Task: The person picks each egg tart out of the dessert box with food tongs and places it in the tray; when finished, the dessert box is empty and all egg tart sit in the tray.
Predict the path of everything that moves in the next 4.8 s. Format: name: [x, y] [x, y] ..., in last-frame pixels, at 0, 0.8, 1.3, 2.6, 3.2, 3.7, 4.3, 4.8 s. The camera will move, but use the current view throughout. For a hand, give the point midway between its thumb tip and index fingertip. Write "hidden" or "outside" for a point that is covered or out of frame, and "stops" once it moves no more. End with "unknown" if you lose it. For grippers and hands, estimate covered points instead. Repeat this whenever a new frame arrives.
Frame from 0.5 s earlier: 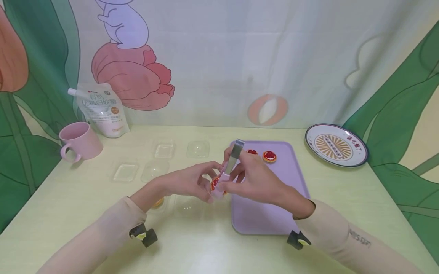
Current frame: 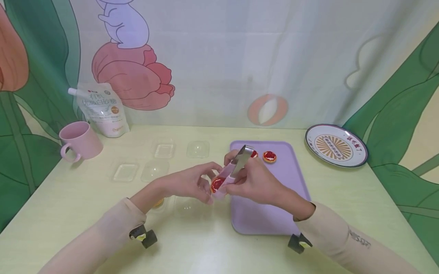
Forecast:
metal tongs with pink tips: [232, 170] [234, 167] [247, 150] [290, 133] [277, 148] [270, 153] [267, 154] [266, 155]
egg tart with red topping: [218, 185] [217, 184] [221, 167] [263, 147] [259, 163] [255, 169] stops
clear plastic dessert box base: [217, 189] [215, 188] [206, 179] [185, 171] stops
left hand: [219, 183] [218, 182] [209, 173] [188, 166] [187, 166] [178, 163] [162, 190] [158, 195]
right hand: [224, 176] [222, 175] [231, 159] [269, 138] [265, 153] [258, 158] [256, 160] [255, 160]

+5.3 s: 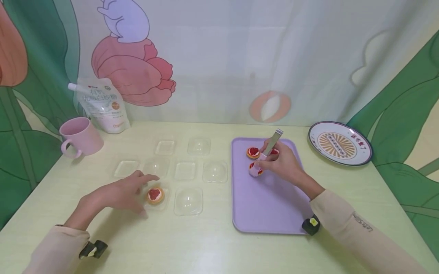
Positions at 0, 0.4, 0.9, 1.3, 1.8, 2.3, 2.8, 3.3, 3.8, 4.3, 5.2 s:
metal tongs with pink tips: [268, 151] [267, 151] [268, 150] [270, 148] [280, 139] [278, 140] [259, 154] [244, 164] [243, 168] stops
egg tart with red and cream topping: [156, 196] [156, 196] [156, 196] [154, 195] [154, 183] [179, 179] [201, 183] [215, 184] [222, 187] stops
clear plastic dessert box base: [156, 199] [156, 199] [156, 199] [154, 198] [155, 184] [181, 180] [201, 184] [215, 186] [222, 189] stops
left hand: [159, 192] [160, 192] [159, 194] [158, 193] [161, 180] [184, 176] [205, 181] [218, 182] [226, 185] stops
right hand: [256, 156] [257, 156] [258, 155] [260, 152] [266, 144] [261, 146] [245, 161] [233, 169] [233, 173] [231, 176] [230, 179]

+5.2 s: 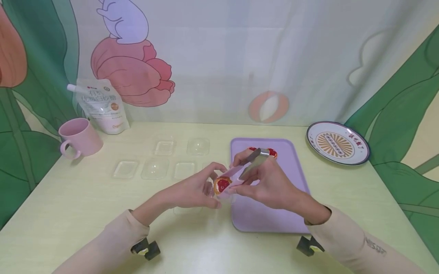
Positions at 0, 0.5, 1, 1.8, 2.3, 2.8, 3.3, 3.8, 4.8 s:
metal tongs with pink tips: [244, 169] [259, 153] [286, 140] [286, 148] [285, 146] [285, 146] [292, 141] [305, 133] [324, 165]
egg tart with red and cream topping: [223, 186] [233, 168] [263, 153] [273, 163] [272, 167] stops
clear plastic dessert box base: [222, 189] [221, 187] [220, 183] [217, 181] [217, 181] [216, 181] [199, 174] [156, 175] [142, 201]
left hand: [225, 185] [224, 182] [222, 180] [217, 178] [217, 178] [216, 177] [203, 170] [164, 169] [150, 192]
right hand: [229, 179] [245, 160] [272, 143] [276, 150] [275, 151] [275, 150] [279, 143] [288, 139] [322, 168]

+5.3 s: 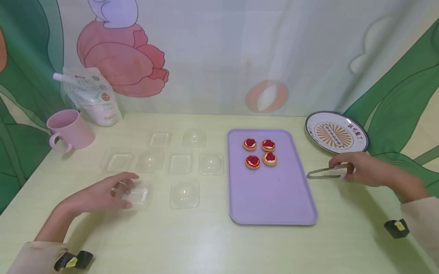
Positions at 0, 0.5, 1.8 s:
metal tongs with pink tips: [328, 173] [333, 189] [326, 185]
right hand: [327, 170] [328, 180] [313, 172]

